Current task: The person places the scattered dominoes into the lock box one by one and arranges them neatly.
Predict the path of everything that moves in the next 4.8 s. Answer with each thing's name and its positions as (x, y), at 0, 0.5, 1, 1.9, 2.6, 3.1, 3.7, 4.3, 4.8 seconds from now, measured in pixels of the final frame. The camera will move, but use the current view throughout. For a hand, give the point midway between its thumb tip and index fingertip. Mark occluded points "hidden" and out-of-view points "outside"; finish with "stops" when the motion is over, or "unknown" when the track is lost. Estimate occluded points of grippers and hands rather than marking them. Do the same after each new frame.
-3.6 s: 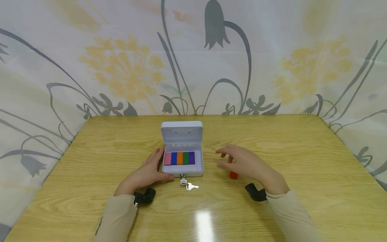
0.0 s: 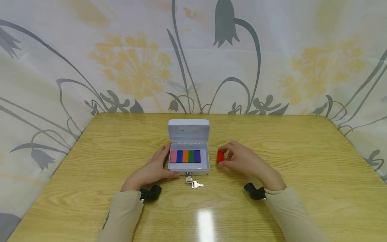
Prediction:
red domino: (221, 157) (213, 152) (206, 152) (203, 154) (204, 155) stops
right hand: (220, 158) (212, 154) (207, 154) (203, 155) (204, 155) (205, 156) (204, 156) (202, 155) (205, 153)

